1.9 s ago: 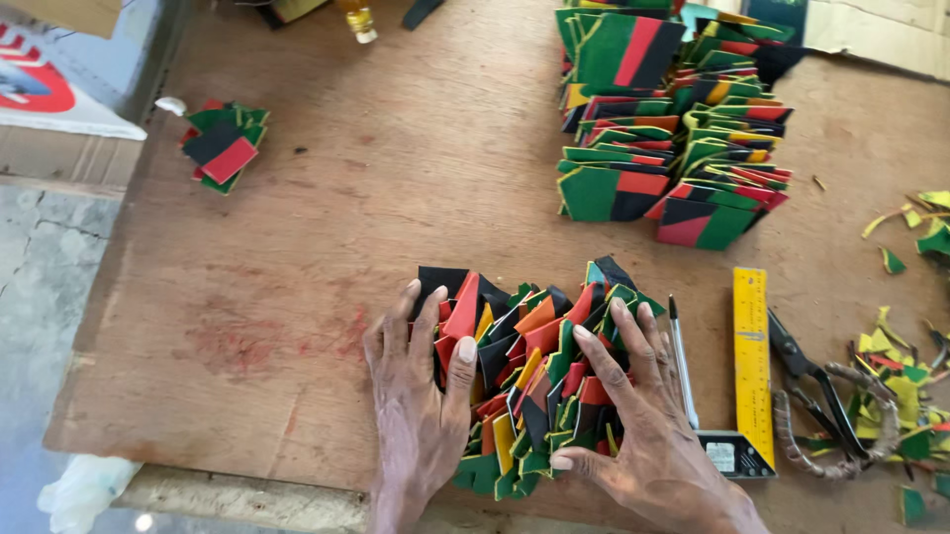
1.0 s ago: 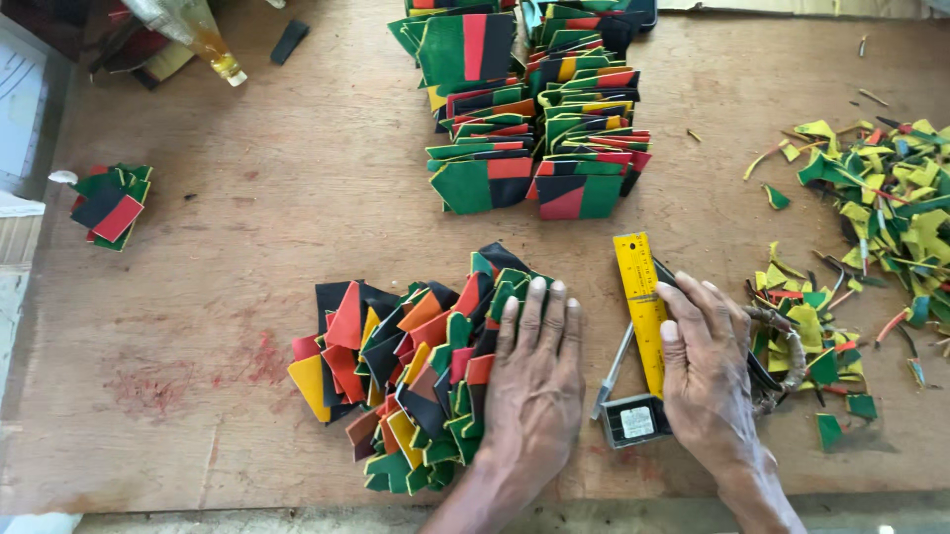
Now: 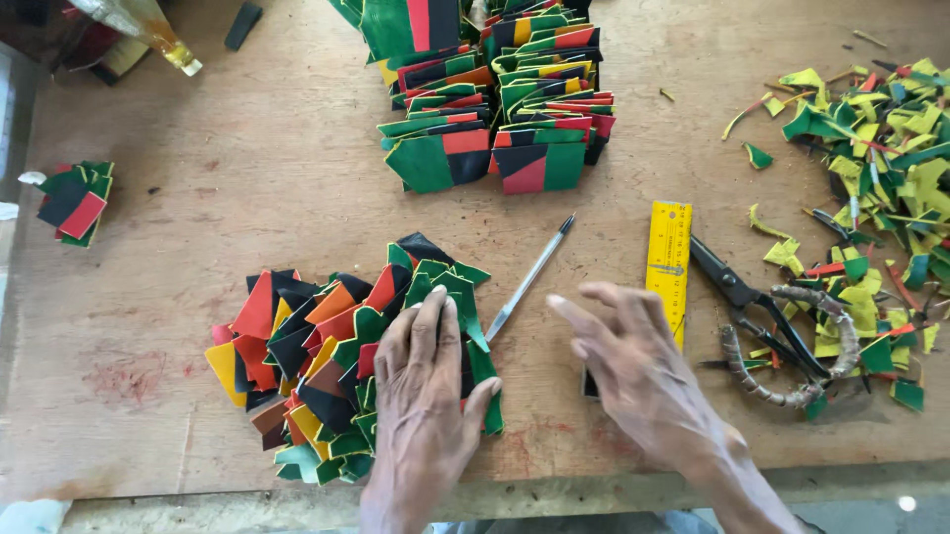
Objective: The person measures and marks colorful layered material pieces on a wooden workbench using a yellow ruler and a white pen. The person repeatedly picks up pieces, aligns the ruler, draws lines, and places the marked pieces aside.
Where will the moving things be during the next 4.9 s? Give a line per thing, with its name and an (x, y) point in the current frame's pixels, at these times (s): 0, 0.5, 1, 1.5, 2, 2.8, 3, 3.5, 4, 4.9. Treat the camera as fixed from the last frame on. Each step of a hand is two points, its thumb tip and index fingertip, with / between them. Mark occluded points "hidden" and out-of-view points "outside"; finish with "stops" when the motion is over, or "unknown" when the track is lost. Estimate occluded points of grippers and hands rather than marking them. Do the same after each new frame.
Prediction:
yellow try square ruler: (667, 297) (667, 297) (667, 297) (675, 312) (697, 323) (641, 316) (638, 314) (599, 322) (446, 437) (446, 437)
white pen: (528, 282) (568, 282) (686, 277) (724, 305) stops
green, orange and black patchwork piece: hidden hidden hidden hidden hidden (478, 378) (489, 371) (517, 351) (625, 336) (671, 300)
left hand: (493, 386)/(443, 297) (474, 408)/(445, 333) (467, 390)/(449, 376) (486, 354)/(475, 320) (489, 392)/(466, 328) (494, 407)/(488, 339) (496, 403)/(499, 347) (506, 381)/(537, 331) (628, 387)/(660, 333) (687, 333)/(687, 279)
right hand: (576, 352)/(554, 302) (541, 329)/(563, 314) (670, 313)/(688, 283) (651, 418)/(642, 363) (669, 414)/(684, 353) (606, 425)/(604, 367) (602, 425)/(602, 367) (583, 446)/(577, 388) (678, 382)/(685, 351) (696, 318)/(746, 245)

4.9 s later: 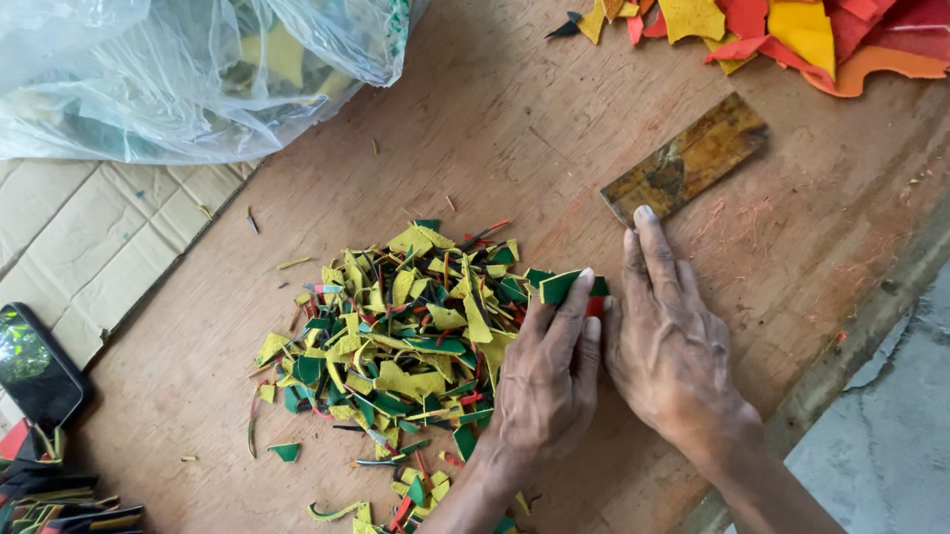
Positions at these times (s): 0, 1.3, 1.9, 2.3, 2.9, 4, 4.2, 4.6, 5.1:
yellow try square ruler: (364, 480) (364, 480) (561, 314) (636, 294) (628, 290) (628, 311) (628, 311) (628, 311) (636, 308)
white pen: (577, 305) (577, 305) (586, 280) (661, 263) (667, 273) stops
brown rectangular template: (686, 160) (482, 240) (487, 284) (525, 275) (525, 275) (544, 305) (546, 304) (547, 305) (535, 268)
green, orange and black patchwork piece: (574, 294) (423, 304) (446, 331) (425, 297) (508, 291) (511, 316) (511, 314) (510, 313) (518, 319)
left hand: (595, 323)/(585, 270) (389, 268)/(429, 275) (430, 306)/(440, 327) (440, 303)/(440, 276) (512, 339)/(486, 248) (517, 371)/(486, 257) (520, 379)/(486, 256) (517, 366)/(493, 261) (515, 364)/(505, 279)
right hand: (608, 304)/(637, 225) (537, 389)/(523, 326) (564, 380)/(544, 316) (611, 398)/(606, 312) (595, 415)/(594, 347) (574, 347)/(569, 277) (573, 359)/(572, 262) (566, 335)/(563, 271) (617, 428)/(607, 364)

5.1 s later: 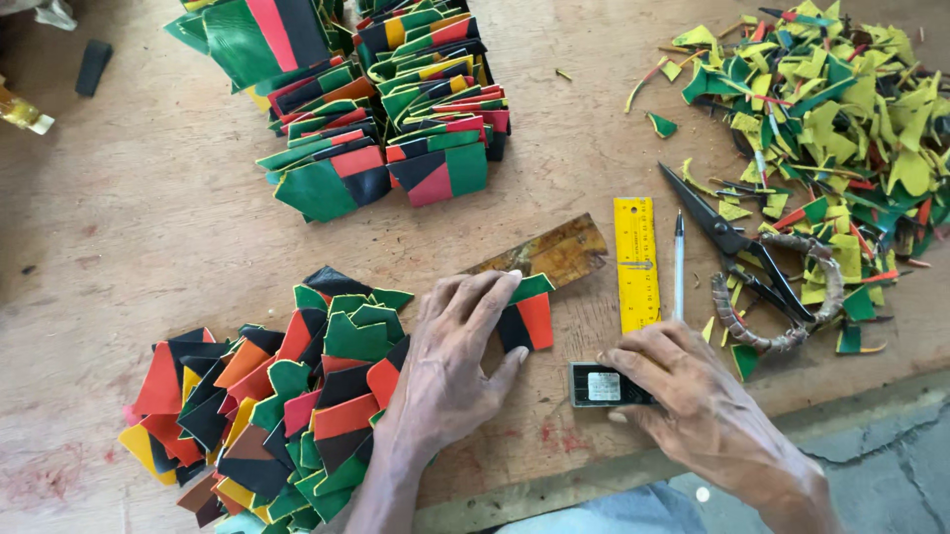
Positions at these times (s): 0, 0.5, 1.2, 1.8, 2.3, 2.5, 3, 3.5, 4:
yellow try square ruler: (640, 300) (637, 299) (635, 288) (573, 323) (542, 340) stops
brown rectangular template: (542, 260) (548, 281) (548, 234) stops
left hand: (520, 356)/(511, 271) (540, 353)/(517, 263) (529, 361)/(513, 278) (520, 350)/(521, 292) (513, 349)/(521, 294) (515, 350)/(526, 294) (503, 349)/(532, 292) (516, 350)/(531, 295) (519, 347)/(528, 296)
right hand: (620, 420)/(611, 356) (599, 412)/(605, 347) (611, 410)/(595, 327) (578, 442)/(552, 395) (555, 469)/(518, 423) stops

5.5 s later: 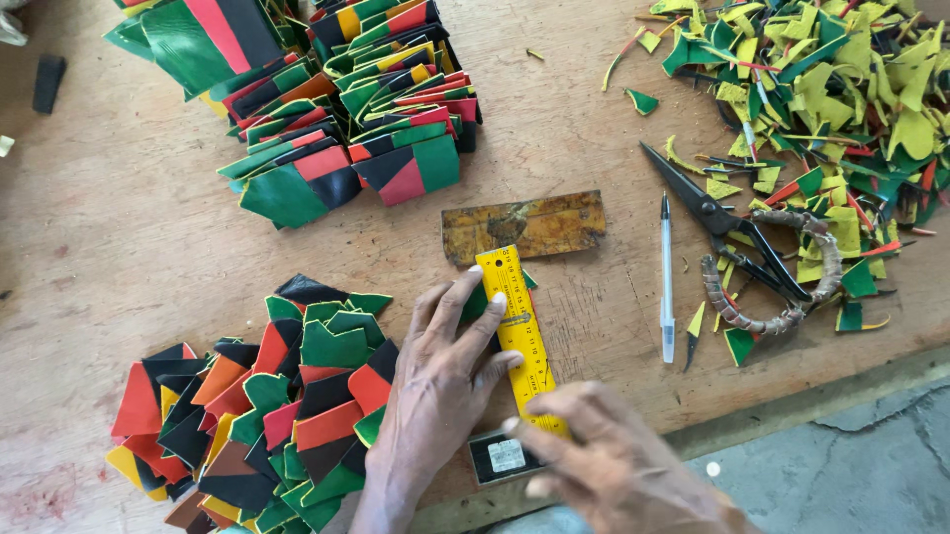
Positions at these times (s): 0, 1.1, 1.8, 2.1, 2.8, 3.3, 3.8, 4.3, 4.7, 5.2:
yellow try square ruler: (522, 350) (526, 354) (523, 361) (524, 361) (524, 364) (524, 364) (574, 335) (610, 297) (599, 266) (528, 365)
white pen: (667, 279) (746, 310) (605, 291) (601, 305) (607, 296) (657, 406) (592, 443) (621, 396) (604, 368) (544, 486)
green, orange and black patchwork piece: (496, 304) (495, 302) (492, 304) (492, 305) (491, 307) (491, 307) (510, 341) (501, 355) (519, 316) (534, 320)
left hand: (512, 365)/(499, 300) (519, 364)/(514, 302) (518, 365)/(512, 298) (520, 366)/(512, 302) (518, 366)/(513, 301) (516, 368)/(513, 300) (500, 396)/(469, 298) (498, 386)/(455, 283) (524, 371)/(505, 270) (492, 364)/(488, 298)
right hand: (540, 476)/(515, 424) (668, 301)/(677, 277) (555, 291)/(557, 271) (554, 300)/(557, 283) (559, 293)/(562, 278) (607, 390)/(599, 391) (591, 467)/(575, 410) (618, 425)/(600, 364) (597, 385)/(587, 326) (550, 497)/(524, 442)

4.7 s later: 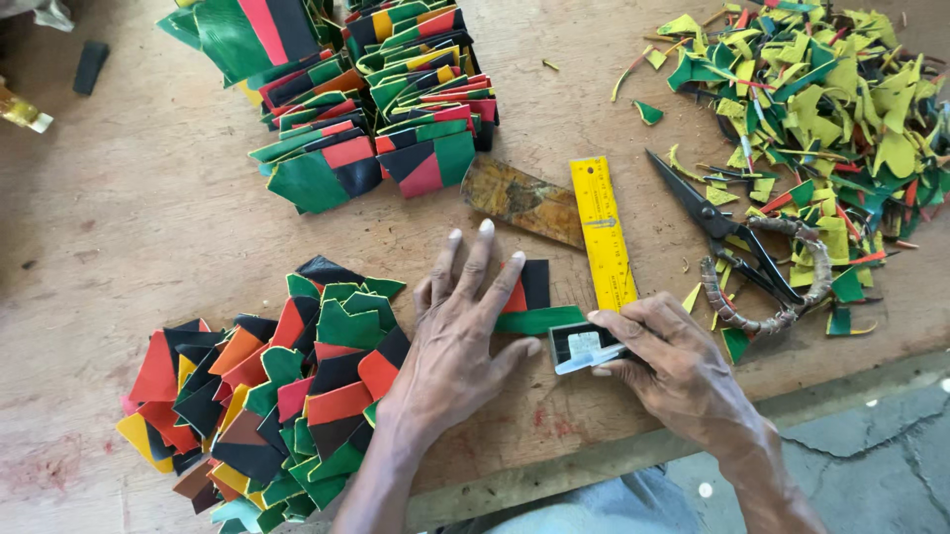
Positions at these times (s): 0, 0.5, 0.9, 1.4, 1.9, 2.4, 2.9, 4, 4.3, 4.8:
yellow try square ruler: (607, 258) (541, 345) (553, 332) (563, 320) (570, 311) (578, 305) (551, 310) (525, 299) (551, 309) (628, 299)
white pen: (609, 353) (548, 465) (552, 458) (556, 455) (555, 453) (580, 454) (656, 341) (656, 304) (556, 419) (608, 362)
left hand: (532, 354)/(519, 257) (502, 345)/(502, 282) (505, 342)/(510, 283) (506, 341)/(510, 280) (521, 344)/(509, 279) (525, 344)/(508, 278) (529, 342)/(504, 280) (526, 339)/(506, 279) (514, 330)/(497, 260) (512, 335)/(498, 270)
right hand: (601, 372)/(593, 313) (552, 479)/(529, 423) (560, 469)/(538, 417) (567, 465)/(543, 413) (572, 459)/(542, 412) (573, 445)/(552, 406) (601, 331)/(600, 312) (597, 300)/(593, 283) (561, 442)/(557, 389) (591, 385)/(607, 344)

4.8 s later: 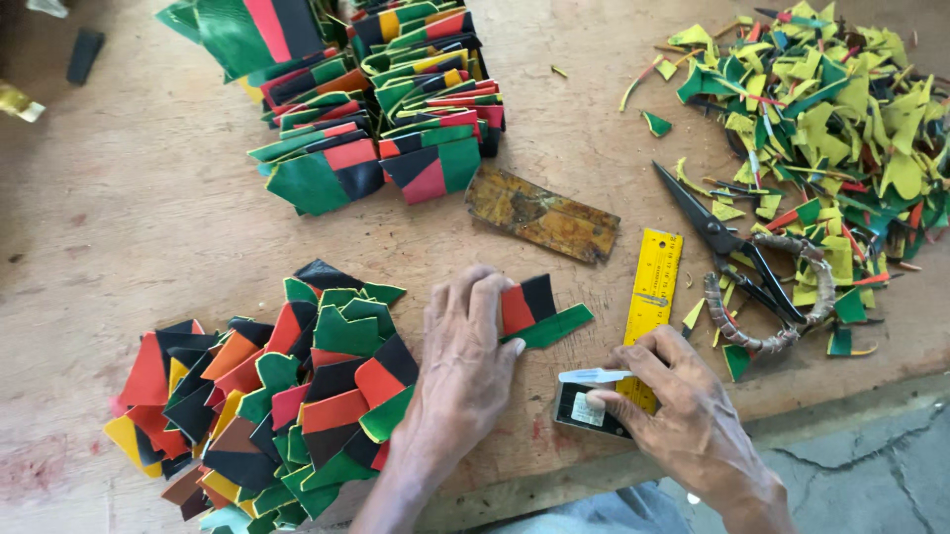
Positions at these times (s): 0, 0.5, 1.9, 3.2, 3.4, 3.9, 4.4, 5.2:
yellow try square ruler: (649, 319) (624, 327) stops
white pen: (612, 375) (589, 226) (632, 205) (451, 199) (445, 179) (563, 302) (615, 266) (636, 265)
brown rectangular template: (542, 214) (547, 223) (598, 194) (532, 303) (532, 303) (540, 290) (589, 263) (608, 250)
green, orange and black patchwork piece: (537, 313) (530, 318) (465, 244) stops
green, red and black patchwork piece: hidden hidden hidden (426, 412) (426, 412) (426, 412) (437, 395) (515, 333)
row of stacked patchwork pieces: (291, 92) (291, 92) (291, 92) (287, 78) (297, 69) (308, 96) stops
row of stacked patchwork pieces: (425, 95) (425, 95) (425, 95) (420, 62) (420, 54) (431, 92) stops
left hand: (515, 346)/(504, 280) (501, 325)/(499, 286) (482, 350)/(473, 280) (426, 216)/(414, 146) (428, 200)/(412, 129) (439, 319)/(439, 264) (445, 419)/(441, 324) (517, 378)/(512, 279)
right hand: (594, 399)/(610, 358) (577, 273)/(603, 204) (630, 237)/(658, 182) (487, 194)/(432, 143) (469, 178)/(426, 124) (546, 340)/(548, 262) (586, 305)/(618, 250) (609, 303)/(640, 233)

